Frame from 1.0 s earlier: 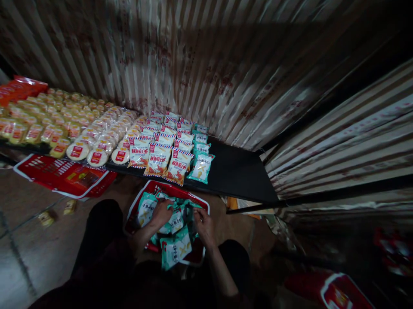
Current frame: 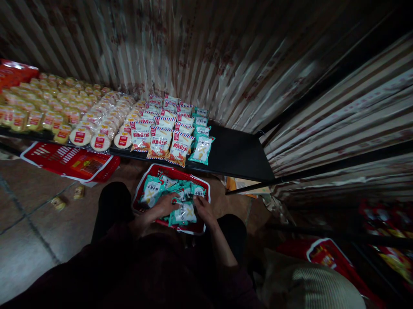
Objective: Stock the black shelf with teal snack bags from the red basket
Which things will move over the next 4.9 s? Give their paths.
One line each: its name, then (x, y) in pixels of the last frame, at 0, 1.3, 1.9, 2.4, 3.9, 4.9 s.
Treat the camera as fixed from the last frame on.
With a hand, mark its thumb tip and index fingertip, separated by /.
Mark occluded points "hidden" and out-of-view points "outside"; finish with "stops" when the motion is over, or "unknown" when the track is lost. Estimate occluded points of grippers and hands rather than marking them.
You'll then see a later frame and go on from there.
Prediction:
teal snack bag: (183, 214) (186, 200) (187, 196) (191, 192) (193, 187) (193, 195)
right hand: (195, 196)/(193, 195) (190, 192)/(191, 192) (195, 190)/(190, 188) (198, 188)/(194, 188) (201, 192)/(200, 186) (201, 191)/(200, 187)

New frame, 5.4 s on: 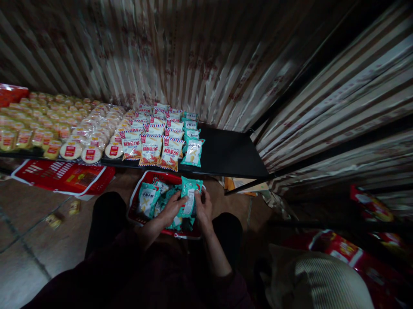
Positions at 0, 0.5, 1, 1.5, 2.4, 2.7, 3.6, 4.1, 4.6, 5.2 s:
teal snack bag: (190, 196) (186, 193) (192, 192) (199, 192) (207, 162) (202, 155) (199, 154) stops
right hand: (197, 192)/(200, 188) (194, 197)/(193, 191) (189, 199)/(195, 189) (201, 197)/(201, 189) (209, 168)/(212, 160) (203, 159)/(206, 153) (201, 156)/(202, 152) (197, 158)/(199, 155) (198, 157)/(202, 152) (195, 157)/(203, 148)

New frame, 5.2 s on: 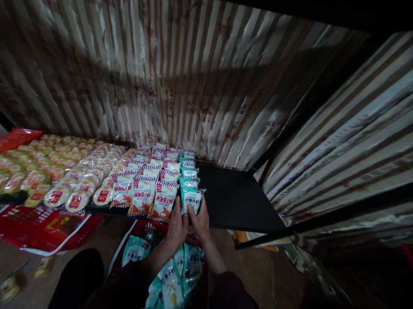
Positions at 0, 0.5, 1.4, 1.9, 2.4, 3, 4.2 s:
left hand: (184, 215)/(179, 198) (185, 216)/(183, 200) (185, 224)/(183, 204) (186, 223)/(184, 205) (172, 221)/(171, 203) (171, 212)/(169, 197) (187, 222)/(187, 206)
right hand: (190, 206)/(199, 194) (189, 206)/(199, 195) (189, 209)/(202, 197) (190, 212)/(201, 201) (192, 211)/(199, 202) (192, 208)/(197, 202) (192, 209)/(201, 201)

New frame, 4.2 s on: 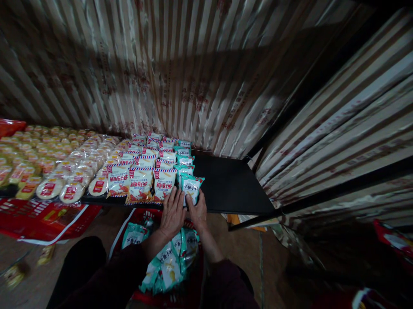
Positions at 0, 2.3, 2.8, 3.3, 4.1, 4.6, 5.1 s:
teal snack bag: (191, 190) hidden (201, 152) (202, 149) (203, 153) stops

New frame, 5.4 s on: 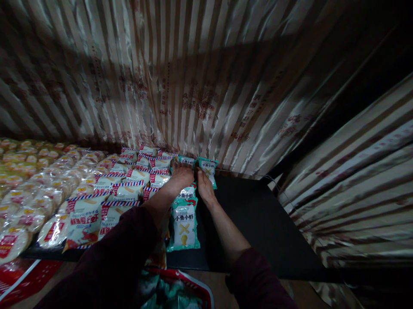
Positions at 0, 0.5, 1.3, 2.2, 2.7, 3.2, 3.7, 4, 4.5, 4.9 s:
left hand: (192, 172)/(191, 170) (198, 214)/(203, 196) (180, 271)/(188, 239) (181, 267)/(188, 236) (182, 265)/(189, 236) (182, 267)/(189, 239) outside/(161, 285) (141, 306)/(155, 269) (154, 288)/(162, 258) (146, 289)/(158, 259)
right hand: (201, 170)/(196, 168) (210, 199)/(201, 193) (205, 213)/(195, 204) (205, 195)/(193, 194) (206, 196)/(192, 195) (210, 200)/(199, 194) (203, 285)/(195, 254) (170, 291)/(165, 261) (159, 276)/(156, 248) (160, 280)/(157, 251)

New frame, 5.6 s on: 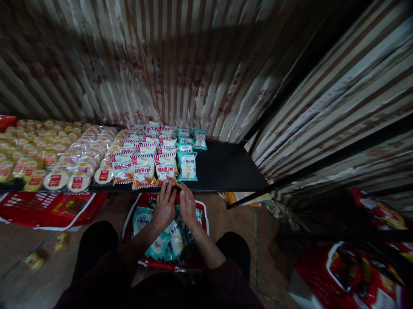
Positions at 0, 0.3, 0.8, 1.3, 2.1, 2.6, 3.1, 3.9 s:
left hand: (171, 202)/(176, 191) (170, 218)/(177, 209) (154, 227)/(156, 217) (144, 236)/(147, 223) (171, 252)/(173, 234) (173, 254)/(173, 234) (175, 248)/(177, 230) (182, 255)/(188, 239)
right hand: (183, 193)/(177, 185) (193, 206)/(187, 200) (195, 226)/(194, 218) (189, 229)/(193, 220) (213, 232)/(213, 221) (214, 231)/(215, 220) (204, 233)/(205, 224) (204, 233)/(202, 224)

